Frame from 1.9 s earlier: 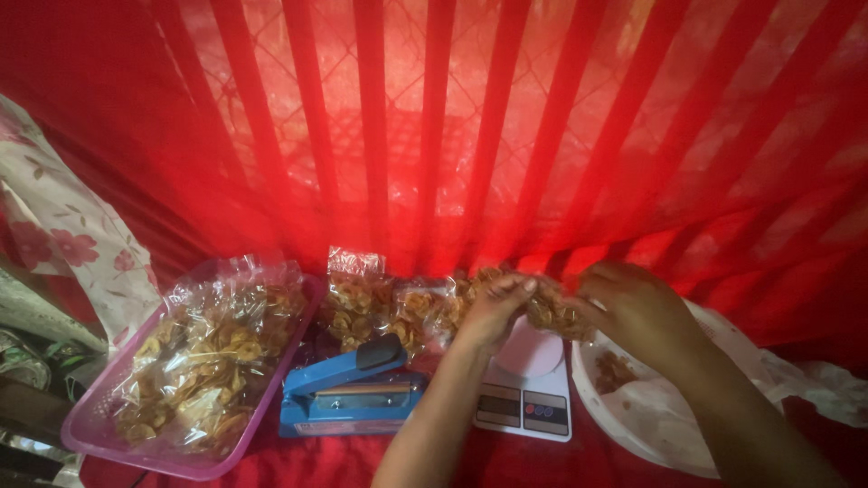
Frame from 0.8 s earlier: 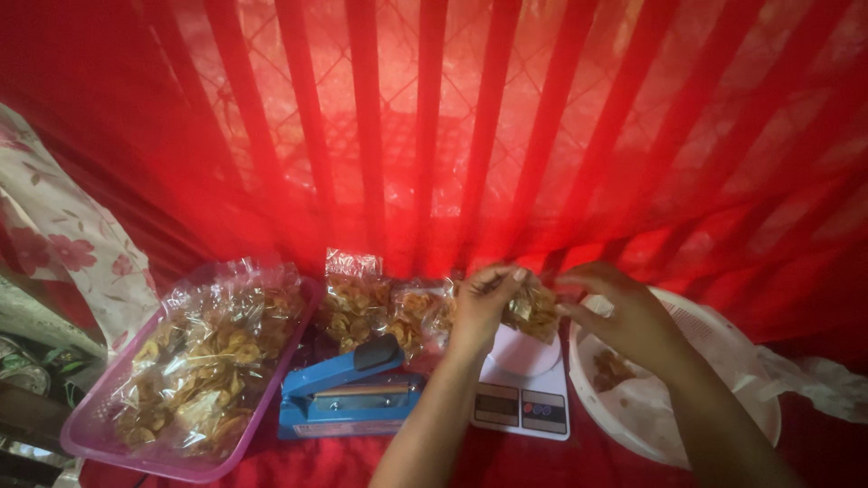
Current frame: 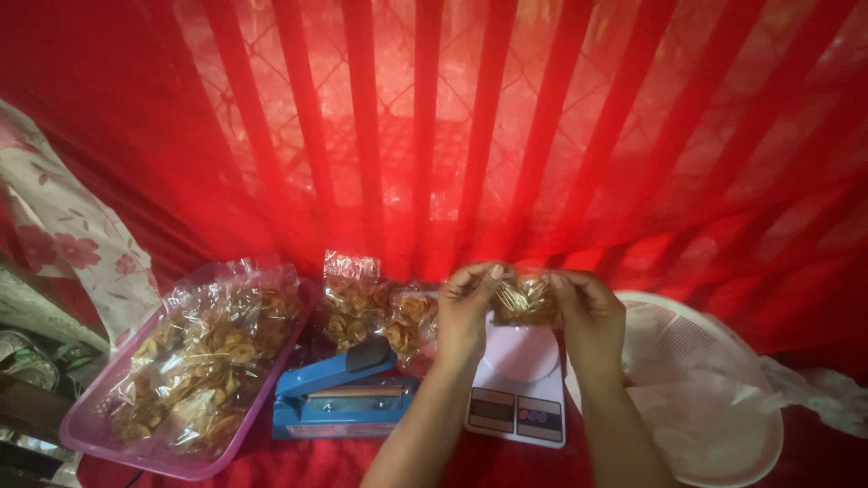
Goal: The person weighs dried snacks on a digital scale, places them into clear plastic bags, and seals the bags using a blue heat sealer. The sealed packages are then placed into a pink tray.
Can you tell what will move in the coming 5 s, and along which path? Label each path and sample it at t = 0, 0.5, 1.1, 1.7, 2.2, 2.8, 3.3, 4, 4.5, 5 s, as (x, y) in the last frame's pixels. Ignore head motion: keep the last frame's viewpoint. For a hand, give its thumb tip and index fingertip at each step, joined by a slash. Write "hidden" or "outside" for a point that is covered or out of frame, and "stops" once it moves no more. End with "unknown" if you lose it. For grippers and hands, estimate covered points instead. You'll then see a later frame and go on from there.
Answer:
small clear bag of dried snacks: (523, 298) (522, 307) (525, 307) (543, 307) (540, 310) (531, 313) (447, 397) (403, 446) (362, 445) (353, 435)
left hand: (495, 271)/(499, 268) (495, 270)/(501, 265) (501, 276)/(506, 272) (537, 301)/(540, 287) (530, 289)/(534, 282) (520, 271)/(533, 278) (418, 370)/(435, 379) (368, 418)/(379, 442) (326, 420)/(340, 439) (320, 401)/(314, 418)
right hand: (557, 282)/(551, 273) (564, 292)/(558, 274) (550, 294)/(545, 281) (567, 285)/(561, 279) (556, 293)/(554, 290) (562, 302)/(558, 291) (475, 370)/(468, 369) (418, 416)/(412, 413) (375, 411)/(380, 404) (372, 390)/(378, 384)

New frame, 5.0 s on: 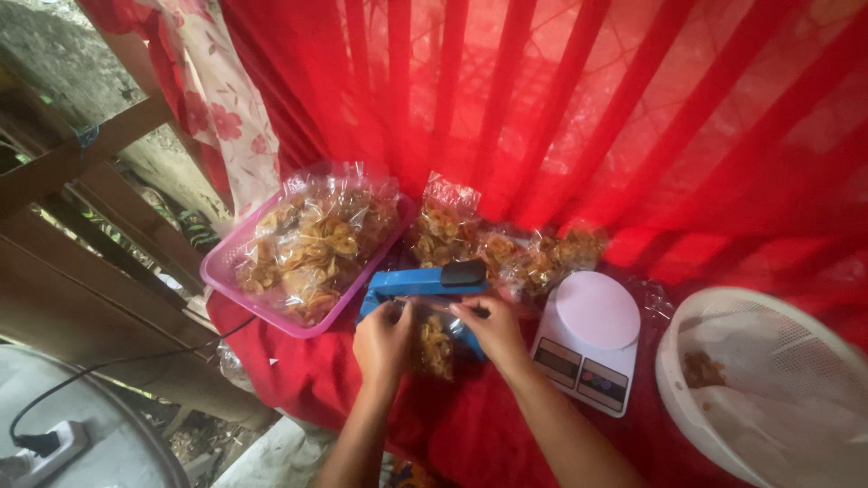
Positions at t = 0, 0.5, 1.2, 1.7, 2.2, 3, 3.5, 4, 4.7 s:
left hand: (412, 303)/(402, 317) (390, 314)/(387, 318) (415, 349)/(425, 351) (412, 337)/(424, 335) (411, 338)/(420, 335) (403, 340)/(416, 333) (407, 340)/(417, 331) (413, 339)/(422, 329) (412, 335)/(424, 326)
right hand: (454, 309)/(459, 306) (454, 307)/(457, 305) (466, 298)/(462, 291) (462, 285)/(450, 264) (470, 309)/(459, 290) (467, 312)/(463, 296) (467, 311)/(464, 296) (465, 307)/(462, 291) (451, 294)/(440, 273)

